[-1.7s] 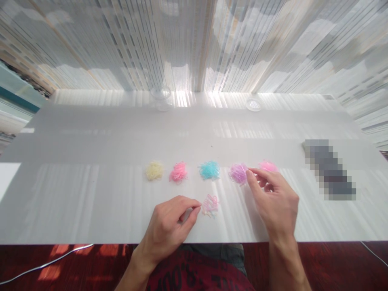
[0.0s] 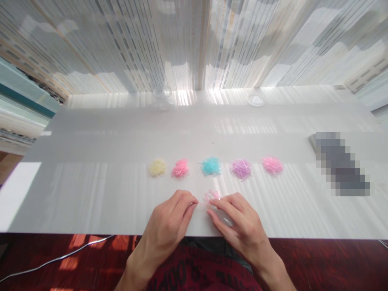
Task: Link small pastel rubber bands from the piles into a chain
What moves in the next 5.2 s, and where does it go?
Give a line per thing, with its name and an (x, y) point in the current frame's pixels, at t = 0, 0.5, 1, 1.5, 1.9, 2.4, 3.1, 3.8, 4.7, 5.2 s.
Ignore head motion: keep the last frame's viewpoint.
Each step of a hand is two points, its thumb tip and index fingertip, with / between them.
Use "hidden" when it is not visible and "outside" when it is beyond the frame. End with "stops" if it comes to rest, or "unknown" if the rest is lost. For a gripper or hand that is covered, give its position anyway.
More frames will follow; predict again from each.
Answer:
pink rubber band: (202, 203) (200, 200) (176, 159) hidden hidden hidden hidden hidden hidden hidden
pink rubber band: hidden hidden hidden hidden hidden (207, 194) (199, 189) (178, 166) hidden hidden
left hand: (192, 204)/(198, 205) (191, 203)/(195, 204) (170, 161)/(172, 161) (175, 173)/(180, 169) (201, 195)/(208, 191) (201, 195)/(206, 195) (191, 193)/(195, 193) (175, 172)/(178, 169) (177, 160)/(179, 159) (175, 157)/(175, 160)
right hand: (214, 211)/(209, 203) (212, 207)/(206, 201) (217, 201)/(212, 199) (225, 195)/(221, 193) (217, 201)/(213, 198) (215, 201)/(212, 198) (218, 199)/(214, 197) stops

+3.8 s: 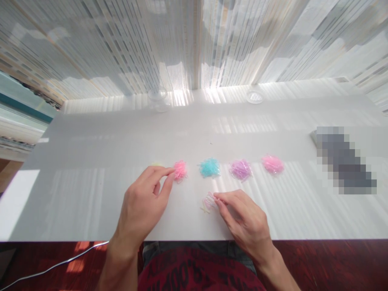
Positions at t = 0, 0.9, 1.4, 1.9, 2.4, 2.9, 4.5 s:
purple rubber band: hidden hidden hidden (180, 162) (184, 158) (249, 156) hidden
left hand: (172, 176)/(176, 173) (175, 164)/(177, 162) (172, 160)/(173, 163) (177, 163)/(179, 166) (181, 159)/(181, 162) (246, 159)/(246, 161) (208, 203)/(212, 205)
right hand: (219, 202)/(214, 198) (220, 202)/(213, 200) (220, 203)/(215, 200) (220, 203)/(216, 200) (220, 202)/(215, 199) (257, 200)/(253, 198) (248, 178)/(246, 176)

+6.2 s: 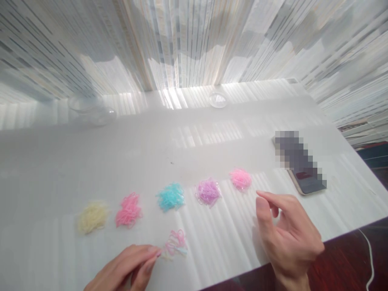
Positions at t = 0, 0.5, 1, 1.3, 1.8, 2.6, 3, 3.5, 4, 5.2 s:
light pink rubber band: hidden (157, 264) (164, 254) (247, 184) hidden hidden hidden hidden hidden hidden
right hand: (258, 200)/(257, 196) (166, 265)/(157, 265) (179, 251)/(171, 260) (253, 188)/(252, 187) (251, 211)/(245, 206) (178, 265)/(169, 263) (178, 261)/(170, 261) (177, 267)/(164, 266) (265, 187)/(262, 184) (174, 268)/(165, 265)

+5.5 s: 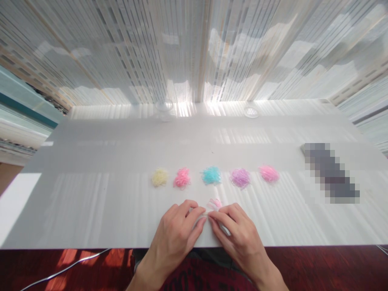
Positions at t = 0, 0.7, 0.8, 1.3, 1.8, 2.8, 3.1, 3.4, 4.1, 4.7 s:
pale yellow rubber band: (206, 214) (209, 219) (210, 219) (210, 217) (209, 216) (202, 218) (195, 213) (156, 174) hidden hidden
left hand: (202, 215)/(205, 212) (202, 221)/(206, 222) (202, 221)/(206, 222) (205, 218)/(205, 216) (201, 218)/(202, 218) (197, 225)/(201, 221) (187, 214)/(190, 213) (150, 176)/(152, 174) (206, 206)/(211, 204) (197, 208)/(201, 206)
right hand: (215, 219)/(208, 216) (218, 222)/(212, 219) (219, 222)/(212, 220) (217, 219)/(215, 220) (217, 220)/(216, 225) (209, 222)/(206, 223) (213, 221)/(210, 217) (226, 211)/(222, 210) (226, 212)/(222, 210) (235, 207)/(230, 209)

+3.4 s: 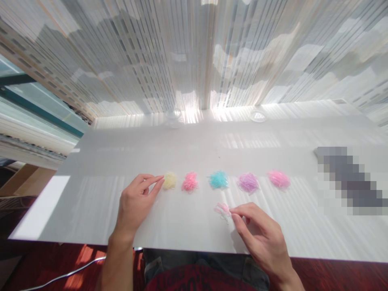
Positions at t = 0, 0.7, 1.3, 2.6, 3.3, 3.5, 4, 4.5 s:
light pink rubber band: hidden hidden (235, 208) (277, 181) hidden hidden hidden hidden
light blue rubber band: hidden hidden (229, 223) (229, 223) (229, 223) (229, 223) (233, 193) hidden
left hand: (160, 179)/(162, 178) (213, 210)/(219, 209) (204, 211)/(208, 209) (218, 215)/(224, 209) (216, 221)/(222, 220) (214, 220)/(220, 218) (212, 218)/(218, 216) (210, 209)/(216, 207)
right hand: (234, 215)/(229, 215) (234, 217)/(229, 215) (242, 212)/(237, 214) (281, 187)/(278, 184) (254, 219)/(249, 213) (237, 231)/(233, 229) (239, 195)/(238, 199) (238, 181)/(234, 180)

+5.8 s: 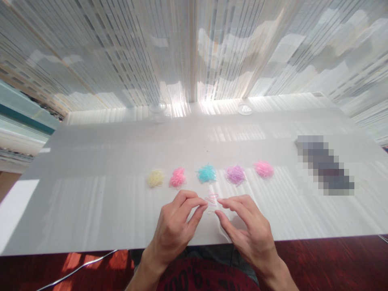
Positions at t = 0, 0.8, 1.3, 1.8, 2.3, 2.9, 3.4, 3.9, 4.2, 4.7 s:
purple rubber band: (213, 201) (222, 191) hidden hidden hidden hidden hidden hidden hidden hidden
pale yellow rubber band: hidden (211, 212) (211, 212) (210, 213) (201, 213) (203, 209) (199, 212) (150, 178) hidden hidden
left hand: (202, 206)/(206, 205) (199, 209)/(202, 201) (194, 209)/(198, 203) (194, 207)/(195, 207) (195, 214)/(198, 215) (192, 212)/(196, 212) (193, 213)/(198, 212) (146, 180)/(147, 178) (178, 210)/(181, 202) (188, 212)/(193, 210)
right hand: (221, 211)/(218, 202) (231, 195)/(229, 194) (246, 184)/(244, 180) (220, 215)/(215, 212) (210, 215)/(204, 213) (216, 209)/(211, 207) (210, 212)/(203, 207) (219, 215)/(215, 216) (220, 214)/(216, 216) (216, 218)/(212, 217)

